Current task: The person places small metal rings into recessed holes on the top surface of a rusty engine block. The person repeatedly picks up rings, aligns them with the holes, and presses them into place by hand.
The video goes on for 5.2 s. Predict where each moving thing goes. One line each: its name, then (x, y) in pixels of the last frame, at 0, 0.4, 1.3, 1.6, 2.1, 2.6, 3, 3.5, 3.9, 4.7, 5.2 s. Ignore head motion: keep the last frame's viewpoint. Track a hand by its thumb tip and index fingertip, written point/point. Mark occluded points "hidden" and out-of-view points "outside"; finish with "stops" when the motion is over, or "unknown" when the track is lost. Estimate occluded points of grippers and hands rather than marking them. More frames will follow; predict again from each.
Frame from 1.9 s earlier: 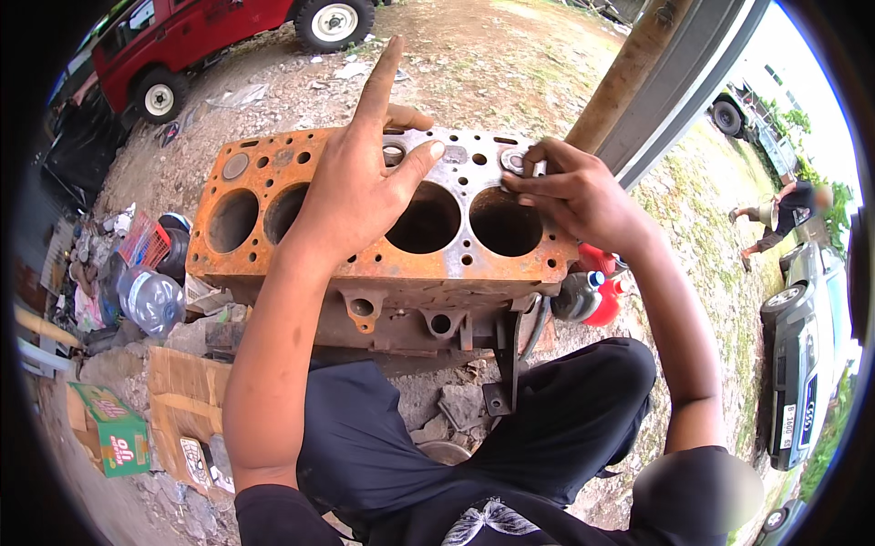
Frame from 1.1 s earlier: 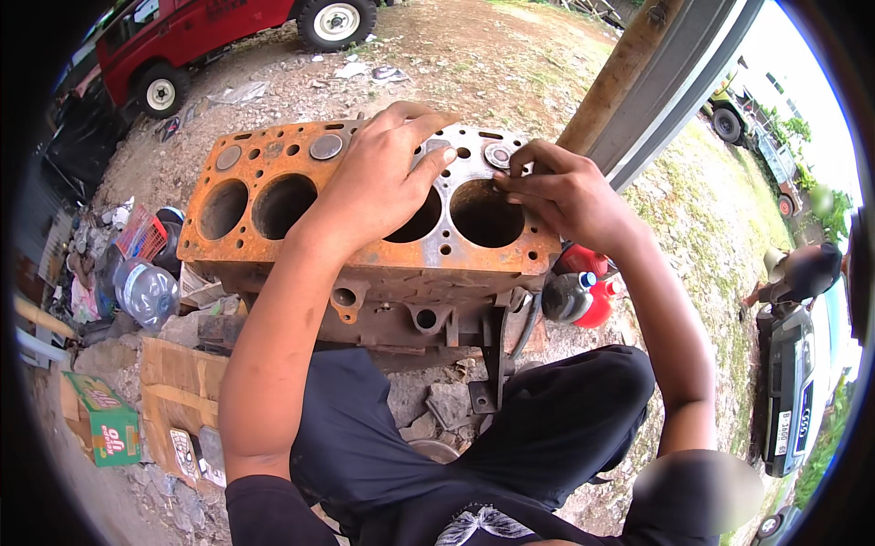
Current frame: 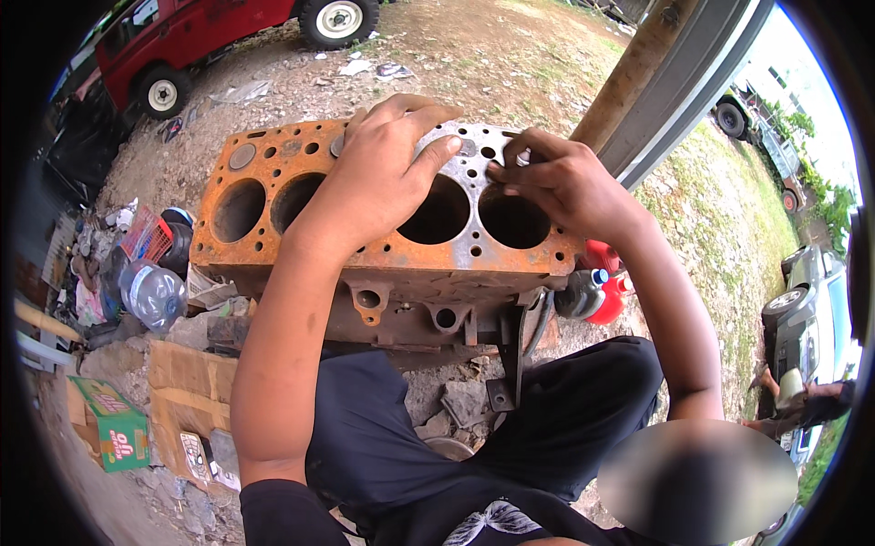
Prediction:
small piece of reddish-brown sandpaper: (495, 176) (514, 180) (488, 165) (618, 189) (612, 135) (551, 178) (539, 177) (544, 165) (518, 157) (515, 148) hidden
left hand: (455, 135)/(449, 109) (456, 136)/(452, 109) (443, 141)/(435, 104) (439, 161)/(432, 113) (463, 162)/(459, 117) (481, 175)/(479, 135) (480, 184)/(484, 146) (521, 186)/(530, 159) (501, 139)/(497, 126) (471, 129)/(472, 115) (455, 115)/(453, 101)
right hand: (520, 185)/(496, 172) (532, 192)/(507, 173) (500, 180)/(483, 162) (591, 194)/(589, 150) (626, 148)/(607, 129) (563, 186)/(550, 169) (557, 187)/(542, 169) (561, 178)/(545, 158) (530, 173)/(524, 138) (528, 163)/(520, 134) (505, 205)/(529, 145)

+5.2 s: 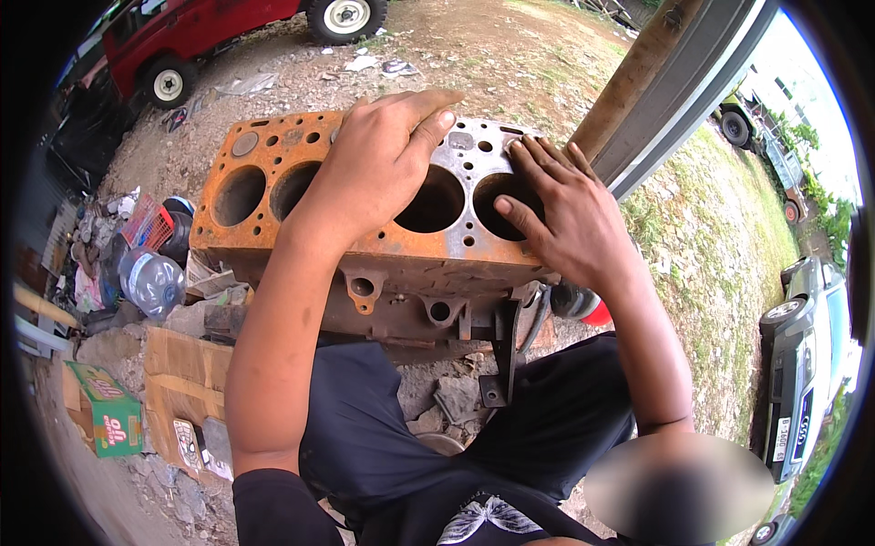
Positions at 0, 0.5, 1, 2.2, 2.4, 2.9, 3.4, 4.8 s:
left hand: (446, 108)/(446, 96) (448, 120)/(433, 98) (437, 121)/(430, 109) (414, 121)/(421, 113) (412, 118)/(419, 109) (423, 112)/(428, 101) (424, 128)/(423, 108) (518, 141)/(521, 120)
right hand: (496, 198)/(522, 140) (478, 216)/(521, 140) (474, 190)/(517, 124) (509, 206)/(527, 144) (506, 182)/(523, 128) (493, 171)/(510, 119) (557, 170)/(542, 146) (534, 160)/(525, 145)

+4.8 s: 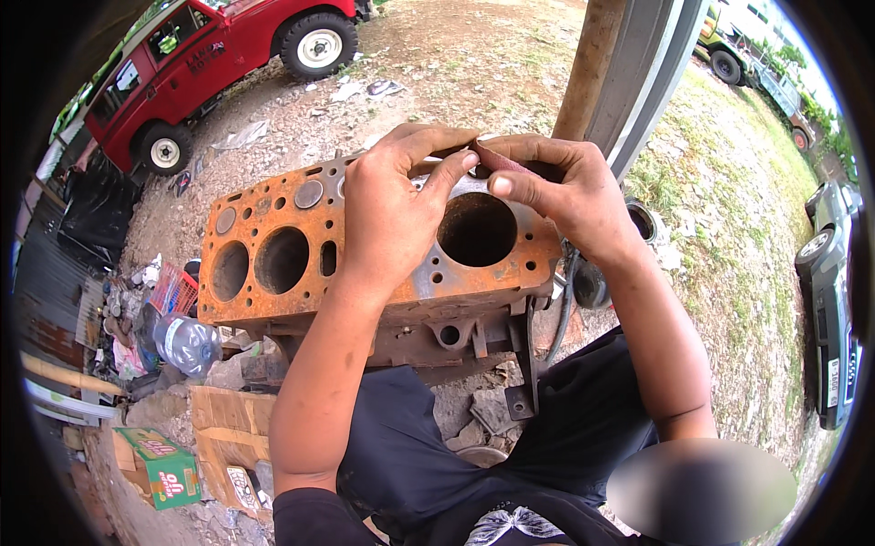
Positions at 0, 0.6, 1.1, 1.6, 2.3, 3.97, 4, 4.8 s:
small piece of reddish-brown sandpaper: (495, 158) (504, 163) (511, 170) (509, 170) (507, 171) (481, 223) (480, 223) (499, 201)
left hand: (470, 158)/(469, 134) (477, 168)/(478, 154) (474, 180)/(473, 160) (481, 185)/(482, 164) (475, 183)/(470, 164) (451, 229)/(459, 209) (451, 231)/(459, 210) (464, 216)/(471, 180)
right hand: (488, 176)/(483, 158) (486, 167)/(478, 147) (493, 173)/(485, 154) (491, 177)/(485, 153) (492, 173)/(485, 154) (496, 235)/(487, 212) (497, 236)/(486, 212) (491, 215)/(486, 185)

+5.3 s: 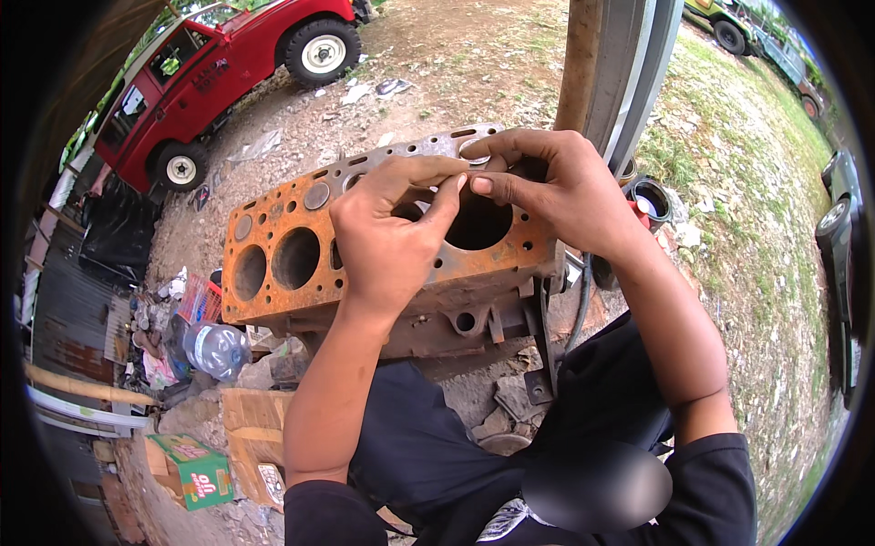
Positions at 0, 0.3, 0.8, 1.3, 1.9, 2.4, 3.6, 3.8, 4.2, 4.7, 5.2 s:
small piece of reddish-brown sandpaper: (476, 165) (476, 161) (467, 137) (472, 119) (482, 150) (482, 148) (477, 143) (480, 145) (476, 144) (471, 141) (510, 137)
left hand: (454, 182)/(455, 164) (463, 172)/(461, 154) (457, 138)/(447, 120) (459, 153)/(455, 103) (415, 165)/(419, 124) (420, 168)/(422, 128) (403, 159)/(408, 121) (404, 160)/(406, 123) (379, 163)/(382, 126) (370, 166)/(369, 140) (388, 186)/(390, 160)
right hand: (477, 182)/(476, 166) (484, 171)/(482, 157) (478, 146)/(469, 129) (476, 120)/(472, 108) (496, 145)/(483, 135) (488, 139)/(474, 133) (488, 133)/(474, 126) (494, 139)/(480, 133) (486, 138)/(474, 132) (480, 136)/(466, 128) (517, 133)/(510, 123)

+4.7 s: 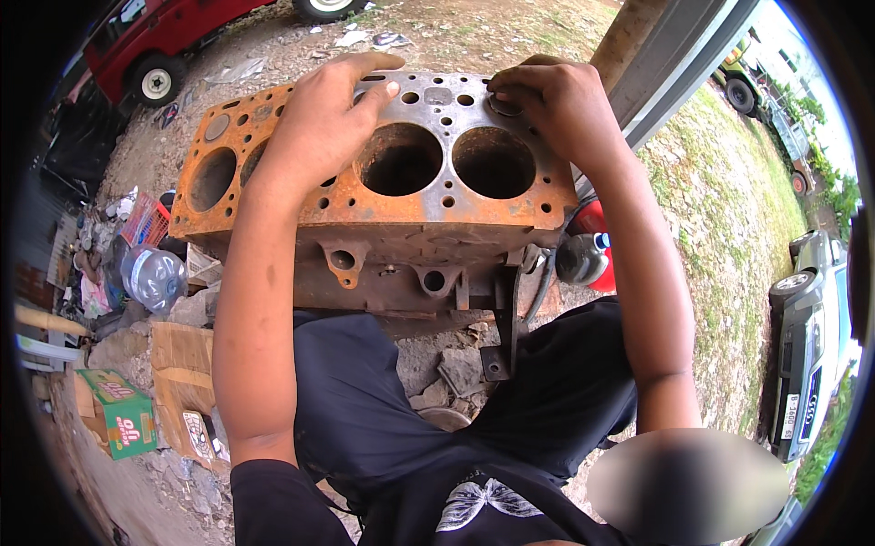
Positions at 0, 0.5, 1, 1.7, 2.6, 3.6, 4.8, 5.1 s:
small piece of reddish-brown sandpaper: (498, 94) (539, 102) (515, 94) (508, 96) (511, 94) (507, 102) (507, 95) (507, 93)
left hand: (389, 86)/(391, 61) (402, 112)/(410, 87) (416, 127)/(411, 96) (414, 124)/(412, 94) (409, 116)/(409, 87) stops
right hand: (509, 93)/(496, 81) (549, 101)/(543, 90) (527, 92)/(517, 82) (521, 93)/(508, 83) (521, 89)/(513, 85) (519, 98)/(511, 89) (522, 87)/(508, 85) (517, 89)/(508, 79)

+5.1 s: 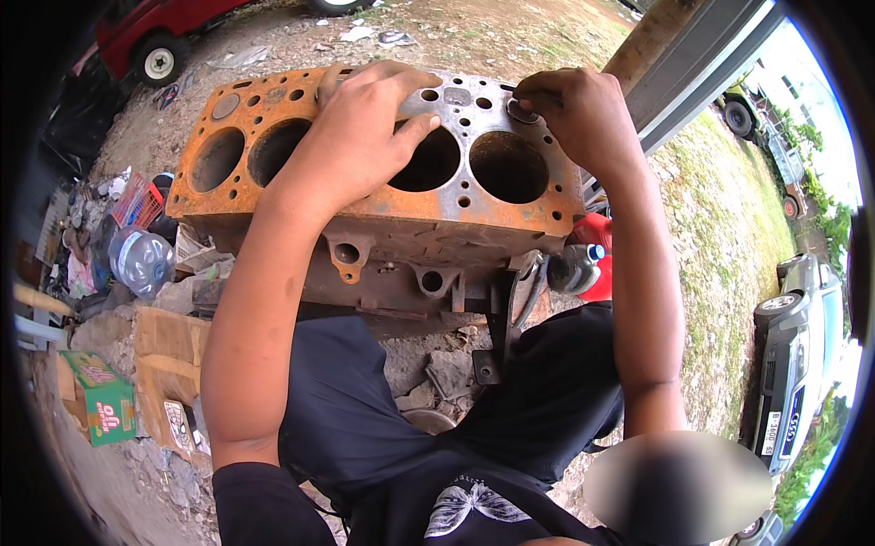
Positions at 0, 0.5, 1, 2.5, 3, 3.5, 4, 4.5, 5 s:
left hand: (431, 113)/(430, 82) (432, 117)/(433, 88) (428, 114)/(432, 80) (424, 116)/(430, 84) (427, 123)/(430, 91) (427, 121)/(431, 92) (432, 121)/(435, 88) (419, 123)/(423, 89) (415, 124)/(422, 90)
right hand: (531, 98)/(523, 87) (550, 105)/(537, 102) (539, 97)/(530, 90) (528, 96)/(520, 84) (536, 112)/(522, 103) (533, 102)/(522, 92) (526, 103)/(518, 94) (530, 93)/(528, 87) (548, 109)/(536, 102)

